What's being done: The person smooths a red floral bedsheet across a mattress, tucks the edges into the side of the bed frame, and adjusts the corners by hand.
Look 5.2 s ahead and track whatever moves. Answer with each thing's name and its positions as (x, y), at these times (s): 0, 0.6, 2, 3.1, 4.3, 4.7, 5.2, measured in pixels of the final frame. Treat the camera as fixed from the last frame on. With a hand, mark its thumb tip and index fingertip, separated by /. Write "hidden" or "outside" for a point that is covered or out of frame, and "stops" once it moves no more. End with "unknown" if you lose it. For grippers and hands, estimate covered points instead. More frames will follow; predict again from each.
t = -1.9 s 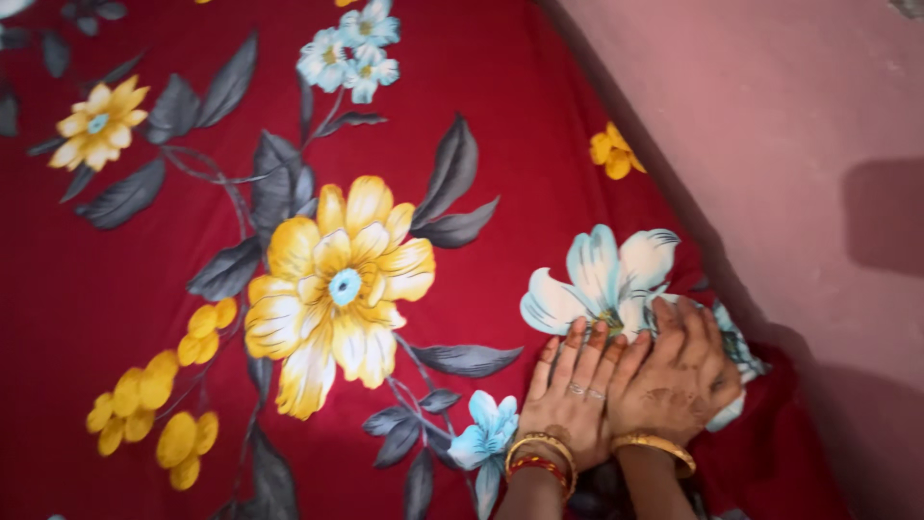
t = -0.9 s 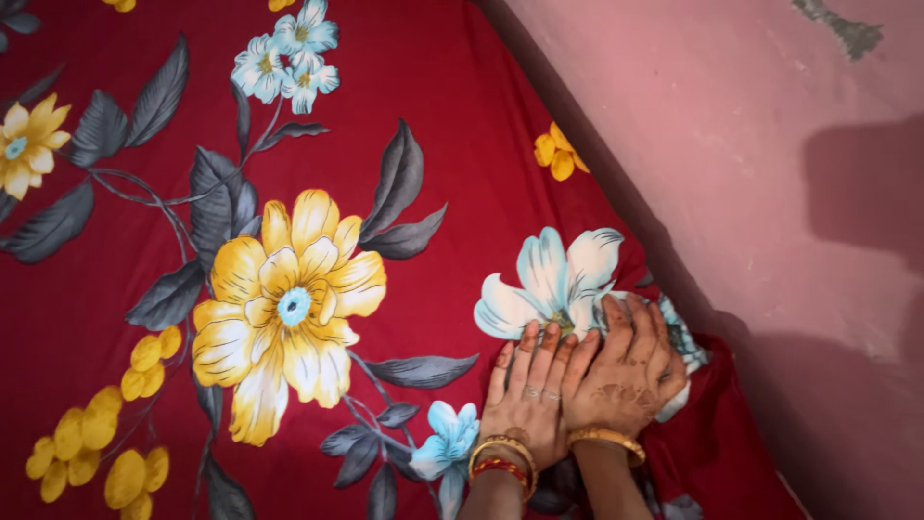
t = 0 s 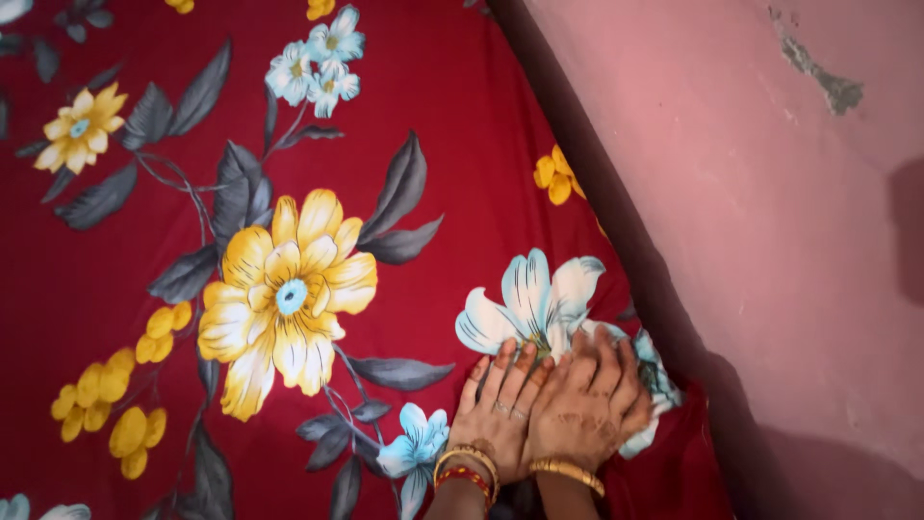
left hand: (551, 440)/(544, 360) (546, 441)/(537, 355) (545, 422)/(545, 351) (544, 419)/(547, 347) (583, 358)/(577, 329) (596, 358)/(586, 295) (600, 328)/(605, 314)
right hand: (563, 359)/(582, 333) (566, 348)/(584, 331) (629, 370)/(642, 351) (588, 350)/(612, 348) (585, 399)/(626, 360) (579, 399)/(621, 360) (579, 403)/(620, 360)

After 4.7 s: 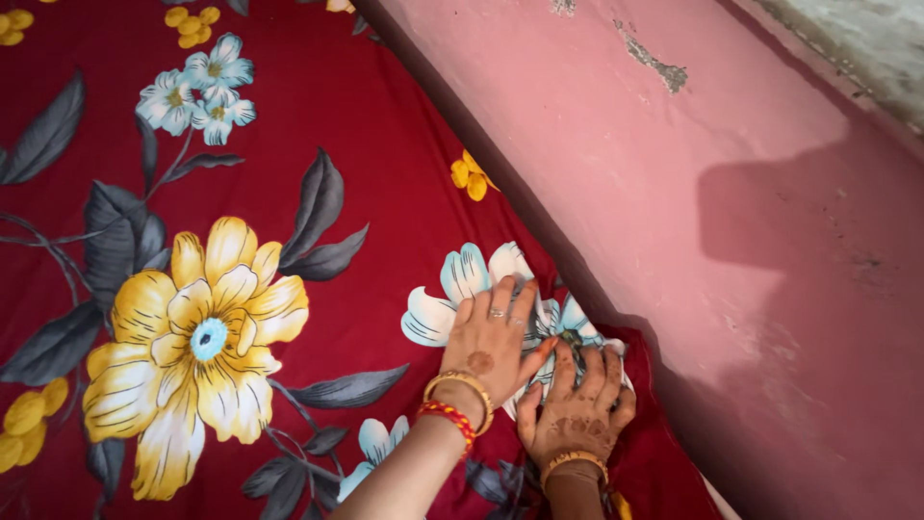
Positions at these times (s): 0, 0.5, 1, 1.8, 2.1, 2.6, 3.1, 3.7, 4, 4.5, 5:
left hand: (545, 341)/(526, 285) (543, 315)/(545, 302) (530, 344)/(557, 317) (556, 331)/(568, 318) (589, 330)/(562, 314) (579, 321)/(552, 343) (579, 321)/(547, 344) (556, 304)/(499, 279) (528, 292)/(519, 286) (553, 263)/(534, 270) (551, 263)/(537, 278)

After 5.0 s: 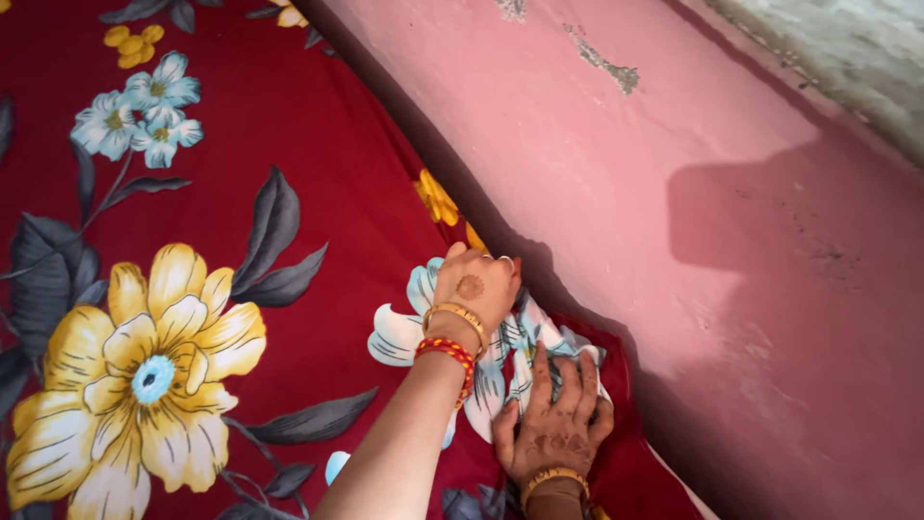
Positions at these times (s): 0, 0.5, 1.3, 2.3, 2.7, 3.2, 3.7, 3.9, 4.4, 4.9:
red floral bedsheet: (152, 378) (157, 380) (164, 386) (177, 389) (182, 385) (174, 378) stops
left hand: (514, 268)/(502, 284) (494, 283)/(495, 293) (466, 381)/(450, 290) (458, 349)/(451, 293) (460, 344)/(452, 292) (452, 347)/(450, 292) stops
right hand: (511, 404)/(545, 346) (512, 406)/(544, 347) (514, 410)/(548, 355) (499, 390)/(544, 358) (527, 355)/(534, 354) (488, 332)/(492, 363) (472, 333)/(496, 321) (460, 323)/(489, 287) (470, 321)/(475, 293) (481, 299)/(486, 296)

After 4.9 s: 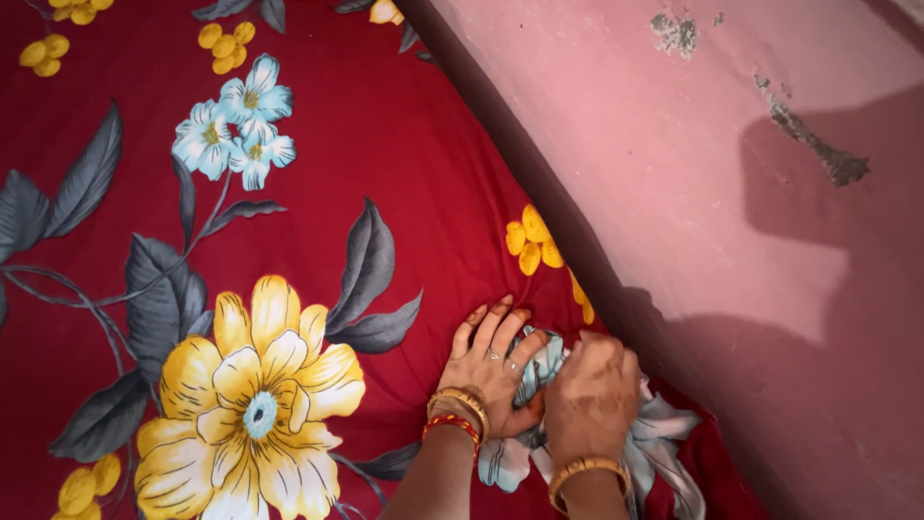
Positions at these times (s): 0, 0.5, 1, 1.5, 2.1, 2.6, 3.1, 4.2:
red floral bedsheet: (260, 415) (257, 419) (256, 414) (258, 411) (260, 406) (250, 419) (247, 418) (236, 411)
left hand: (540, 398)/(542, 332) (533, 408)/(536, 331) (534, 405)/(537, 328) (530, 387)/(536, 329) (536, 367)/(514, 291) (534, 335)/(524, 315) (547, 321)/(553, 304) (581, 304)/(552, 326)
right hand: (581, 347)/(586, 342) (558, 333)/(578, 330) (560, 336)/(574, 333) (546, 379)/(552, 350) (551, 391)/(570, 328) (548, 391)/(565, 333) (548, 393)/(571, 331) (544, 391)/(575, 340)

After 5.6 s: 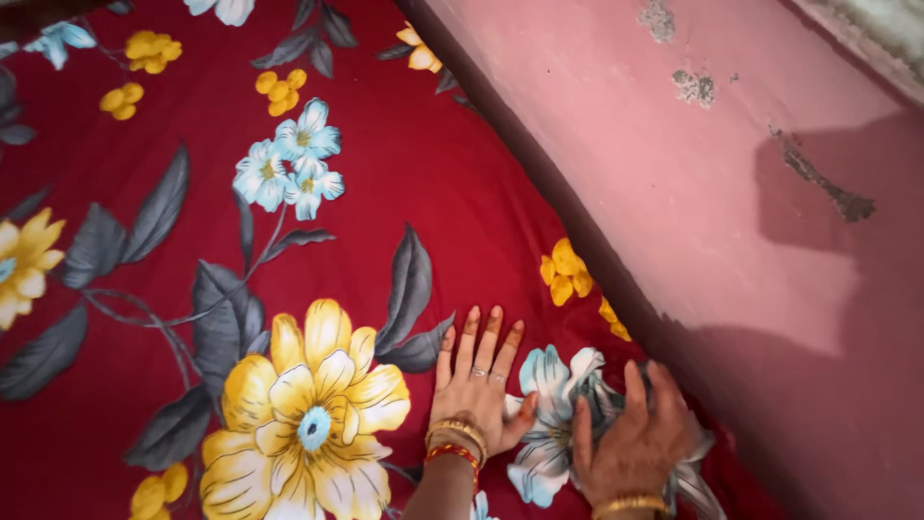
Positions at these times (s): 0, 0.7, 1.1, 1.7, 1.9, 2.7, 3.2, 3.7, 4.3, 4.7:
right hand: (586, 401)/(634, 369) (559, 356)/(592, 349) (535, 379)/(541, 409) (576, 392)/(595, 371) (591, 405)/(640, 375) (644, 361)/(647, 358) (603, 347)/(629, 356) (580, 360)/(600, 378) (550, 382)/(586, 317) (566, 356)/(571, 326)

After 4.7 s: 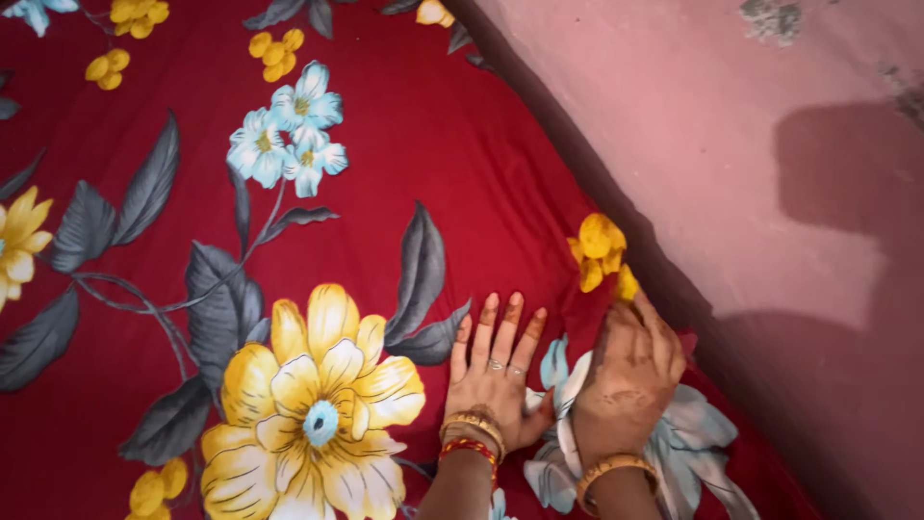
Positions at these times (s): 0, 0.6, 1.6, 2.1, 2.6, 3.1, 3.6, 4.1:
right hand: (604, 345)/(609, 312) (597, 263)/(607, 280) (575, 272)/(587, 306) (570, 269)/(583, 294) (610, 275)/(633, 250) (619, 269)/(634, 263) (643, 254)/(644, 257) (618, 223)/(634, 269)

